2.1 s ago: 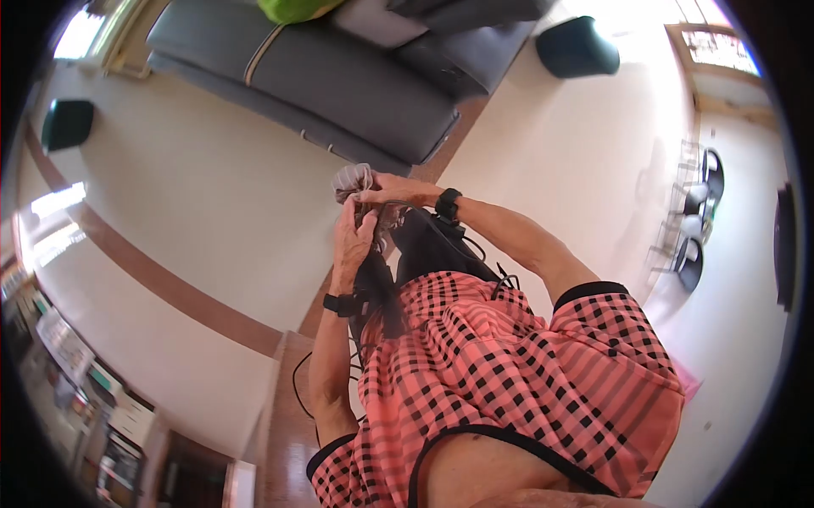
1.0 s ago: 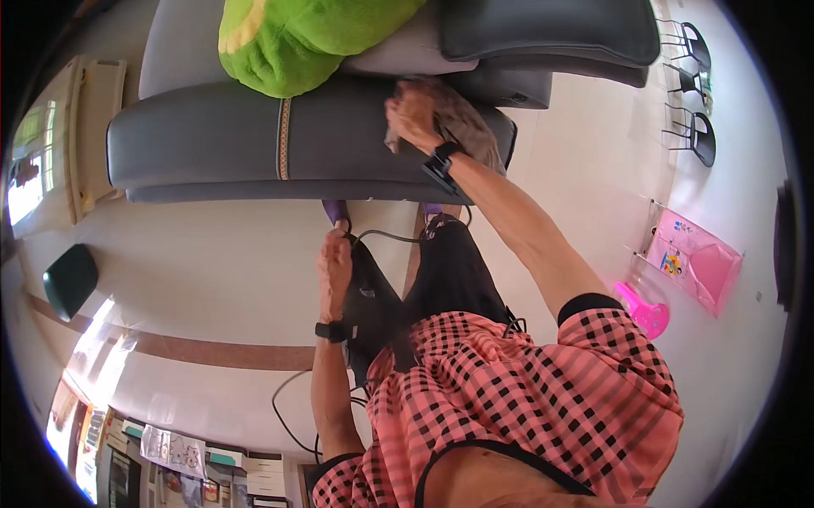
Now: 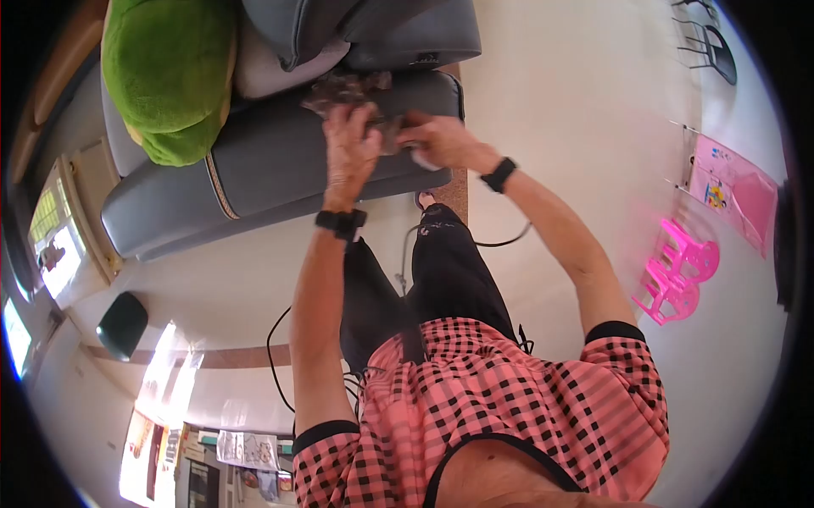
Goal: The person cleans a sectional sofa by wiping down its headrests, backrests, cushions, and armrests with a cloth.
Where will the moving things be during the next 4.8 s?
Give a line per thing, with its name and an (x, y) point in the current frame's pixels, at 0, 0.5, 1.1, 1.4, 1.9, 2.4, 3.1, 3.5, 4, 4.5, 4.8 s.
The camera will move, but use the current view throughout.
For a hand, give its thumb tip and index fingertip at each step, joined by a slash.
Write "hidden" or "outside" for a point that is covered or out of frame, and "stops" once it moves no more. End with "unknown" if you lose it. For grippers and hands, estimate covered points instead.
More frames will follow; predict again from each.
gray-brown striped cloth: (364, 102) (406, 106) (300, 135) (372, 100) (479, 94) (395, 162) (529, 119) (472, 63) (445, 68) (516, 105) (450, 99)
left hand: (372, 131)/(370, 106) (394, 166)/(393, 145) (316, 270)/(315, 265) (332, 246)/(332, 240) (379, 198)/(379, 189) (426, 114)/(430, 98) (415, 76)/(414, 52) (429, 87)/(418, 61) (444, 89)/(410, 64) (440, 86)/(419, 61) (457, 85)/(415, 54)
right hand: (419, 149)/(399, 142) (412, 132)/(418, 99) (270, 172)/(270, 155) (351, 89)/(363, 87) (475, 105)/(482, 105) (394, 184)/(401, 178) (540, 120)/(528, 120) (470, 71)/(467, 66) (451, 59)/(440, 63) (514, 123)/(510, 114) (456, 95)/(450, 103)

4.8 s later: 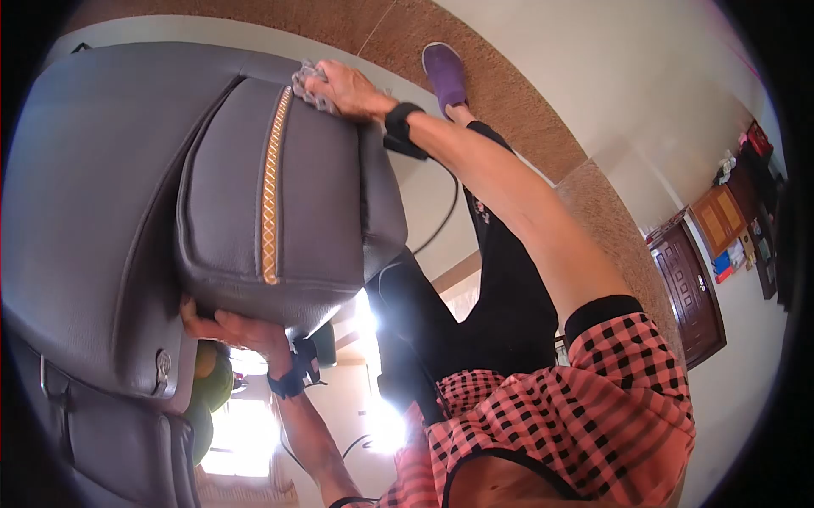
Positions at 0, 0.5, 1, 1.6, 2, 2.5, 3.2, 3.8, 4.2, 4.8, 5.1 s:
gray-brown striped cloth: (309, 86) (342, 166) (370, 112) (370, 125) (330, 92) (220, 72) (263, 64) (359, 64) (389, 83) (412, 62) (391, 72)
left hand: (216, 314)/(186, 290) (222, 299)/(189, 286) (218, 329)/(179, 311) (205, 324)/(172, 305) (219, 337)/(181, 323) (220, 349)/(195, 332) (233, 362)/(207, 348) (224, 365)/(200, 360) (186, 277)/(158, 257) (231, 31)/(205, 21) (226, 27)/(201, 21)
right hand: (304, 84)/(321, 79) (336, 215)/(350, 172) (354, 87)/(367, 87) (371, 127)/(371, 121) (323, 76)/(328, 77) (206, 79)/(217, 58) (235, 55)/(243, 57) (359, 60)/(369, 62) (389, 69)/(369, 78) (439, 41)/(424, 49) (404, 60)/(406, 63)

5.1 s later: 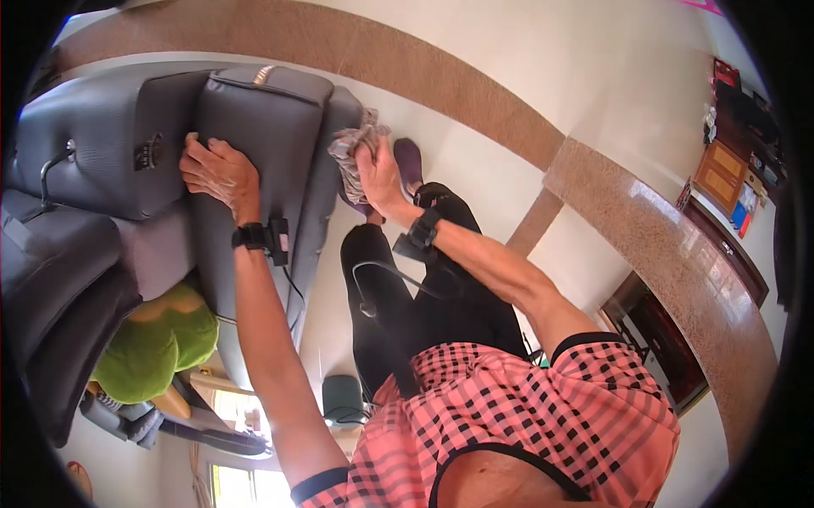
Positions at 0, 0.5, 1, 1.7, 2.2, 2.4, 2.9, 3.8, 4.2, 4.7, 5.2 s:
gray-brown striped cloth: (352, 152) (312, 112) (338, 226) (354, 137) (352, 175) (369, 99) (340, 218) (347, 177) (354, 107) (346, 98) (329, 107)
left hand: (213, 136)/(192, 132) (203, 144)/(183, 141) (224, 120)/(196, 118) (261, 153)/(235, 114) (256, 153)/(221, 112) (253, 157)/(217, 117) (262, 150)/(223, 108) (240, 164)/(201, 124) (226, 181)/(188, 139) (217, 201)/(167, 160) (192, 264)/(129, 194)
right hand: (359, 140)/(364, 141) (316, 116)/(330, 101) (323, 274)/(328, 259) (377, 118)/(385, 115) (343, 178)/(351, 158) (376, 95)/(387, 69) (340, 201)/(342, 180) (343, 164)/(347, 146) (341, 103)/(339, 93) (348, 99)/(345, 99) (322, 110)/(319, 112)

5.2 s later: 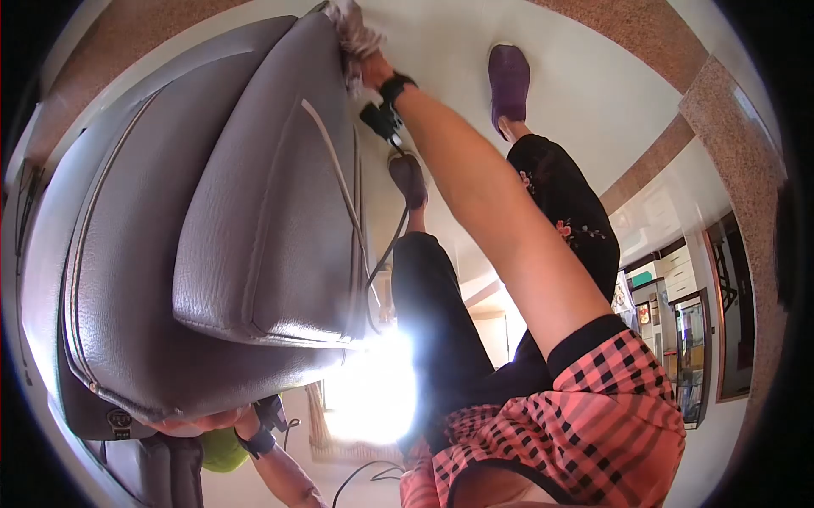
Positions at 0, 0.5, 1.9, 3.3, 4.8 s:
gray-brown striped cloth: (354, 38) (380, 100) (406, 161) (373, 82) (401, 153)
left hand: (206, 425)/(143, 414) (187, 319)/(126, 293) (304, 262)/(260, 254) (316, 256)/(283, 240) (321, 177)/(289, 161)
right hand: (344, 46)/(344, 48) (378, 110)/(373, 112) (408, 162)/(402, 148) (385, 60)/(389, 58) (408, 156)/(394, 157)

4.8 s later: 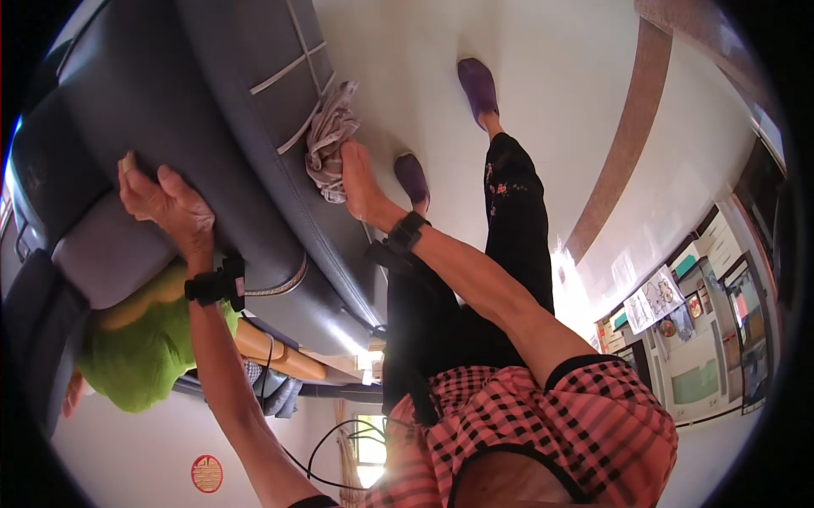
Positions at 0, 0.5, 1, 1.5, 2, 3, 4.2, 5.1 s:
gray-brown striped cloth: (329, 140) (321, 186) (314, 234) (346, 294) (286, 297) (265, 253) (338, 116) (361, 174)

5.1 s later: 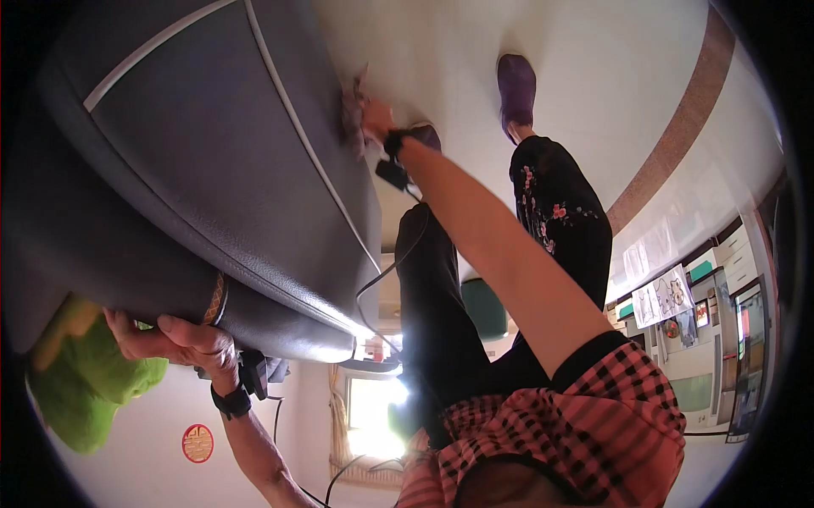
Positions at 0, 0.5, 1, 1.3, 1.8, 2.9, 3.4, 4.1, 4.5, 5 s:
gray-brown striped cloth: (355, 112) (284, 34) (354, 205) (345, 219) (132, 291) (187, 408) (200, 398) (220, 351) (285, 361) (334, 390)
left hand: (161, 317)/(111, 303) (160, 316)/(112, 305) (160, 322)/(113, 316) (163, 318)/(114, 312) (162, 317)/(114, 314) (259, 352)/(244, 353) (258, 357)/(242, 359) (270, 386)/(255, 391) (359, 376)/(351, 372) (323, 383)/(319, 375)
right hand: (356, 117)/(353, 104) (293, 23)/(295, 16) (356, 216)/(369, 194) (347, 215)/(365, 192) (123, 270)/(66, 227) (232, 406)/(193, 415) (209, 398)/(179, 401) (216, 357)/(197, 347) (284, 364)/(273, 354) (340, 387)/(326, 388)

